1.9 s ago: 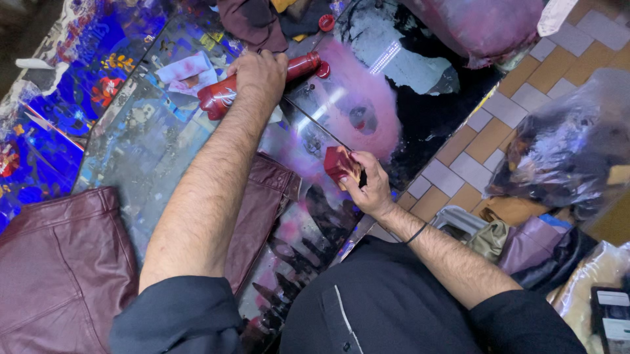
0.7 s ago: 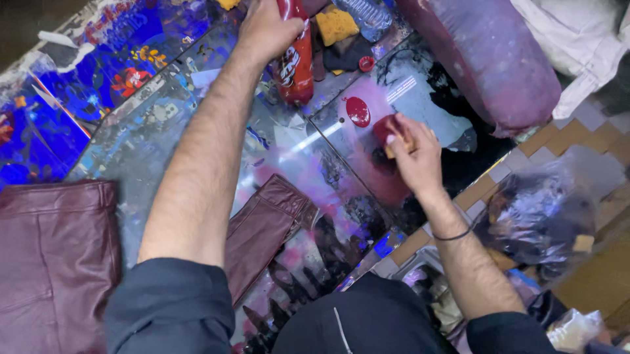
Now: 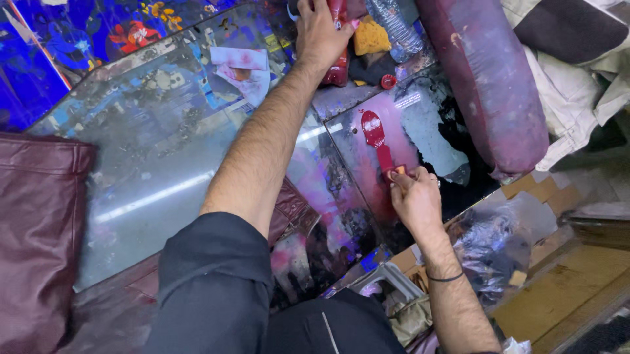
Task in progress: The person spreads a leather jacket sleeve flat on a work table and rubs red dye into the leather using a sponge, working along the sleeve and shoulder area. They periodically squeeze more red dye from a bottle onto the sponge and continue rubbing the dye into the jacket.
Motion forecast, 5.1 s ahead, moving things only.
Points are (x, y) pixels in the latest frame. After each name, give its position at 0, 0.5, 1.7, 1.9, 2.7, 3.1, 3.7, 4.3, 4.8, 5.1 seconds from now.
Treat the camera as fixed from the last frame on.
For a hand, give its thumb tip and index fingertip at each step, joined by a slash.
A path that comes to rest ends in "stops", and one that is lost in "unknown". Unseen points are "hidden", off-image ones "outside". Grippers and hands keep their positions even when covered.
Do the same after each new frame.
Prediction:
red dye bottle: (337, 41) (323, 54) hidden hidden hidden hidden hidden hidden hidden hidden
red-stained sponge: (396, 175) (399, 169) (221, 260) (222, 294) (235, 304) (185, 310) (196, 311) (181, 322) (179, 292) (196, 306)
maroon leather jacket: (39, 246) (39, 246) outside outside outside outside outside outside stops
left hand: (356, 24)/outside (210, 187)/(204, 169) (86, 317)/(80, 302) (107, 319)/(107, 307) (180, 331)/(177, 304) (177, 334)/(150, 293) (176, 338)/(144, 295) (173, 342)/(141, 301) (170, 343)/(133, 303) (169, 344)/(134, 301)
right hand: (395, 181)/(394, 169) (400, 181)/(396, 172) (230, 272)/(240, 246) (232, 310)/(240, 279) (239, 317)/(252, 292) (205, 315)/(187, 308) (215, 318)/(203, 313) (189, 327)/(186, 328) (194, 292)/(186, 291) (213, 309)/(202, 305)

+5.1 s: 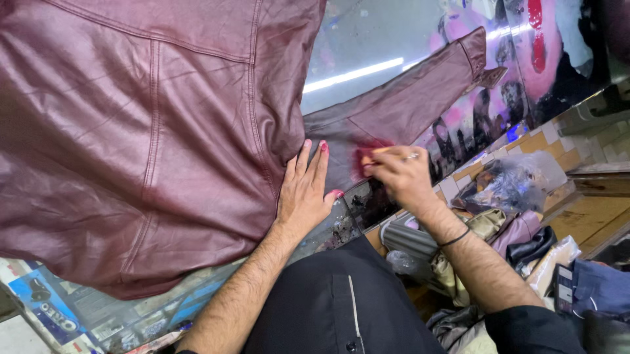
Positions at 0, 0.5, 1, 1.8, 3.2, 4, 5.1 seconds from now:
red-stained sponge: (368, 159) (354, 152) (337, 132) (352, 125) (407, 134) (395, 148) (322, 153)
maroon leather jacket: (159, 123) (157, 123) (162, 124) (165, 126) (152, 120) (155, 116) (145, 102)
left hand: (338, 196)/(324, 145) (335, 197)/(320, 146) (338, 198)/(314, 141) (340, 197)/(317, 140) (321, 177)/(329, 148) (299, 141)/(293, 136) (278, 134)/(254, 129)
right hand: (387, 161)/(377, 157) (371, 154)/(362, 151) (351, 137)/(342, 133) (361, 133)/(354, 131) (396, 145)/(398, 136) (406, 150)/(413, 139) (337, 154)/(337, 139)

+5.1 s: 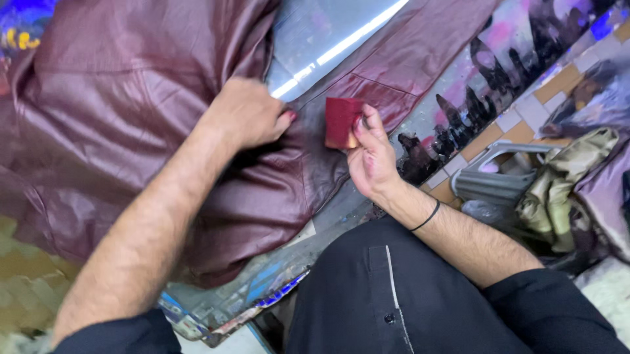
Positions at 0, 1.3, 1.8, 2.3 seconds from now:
red-stained sponge: (344, 123) (330, 87) (322, 99) (311, 102)
maroon leather jacket: (167, 123) (184, 152) stops
left hand: (292, 117)/(270, 118) (294, 122)/(289, 112) (297, 125)/(291, 117) (299, 132)/(286, 110)
right hand: (360, 120)/(357, 104) (330, 99)/(322, 92) (330, 106)/(319, 98) (317, 112)/(303, 104)

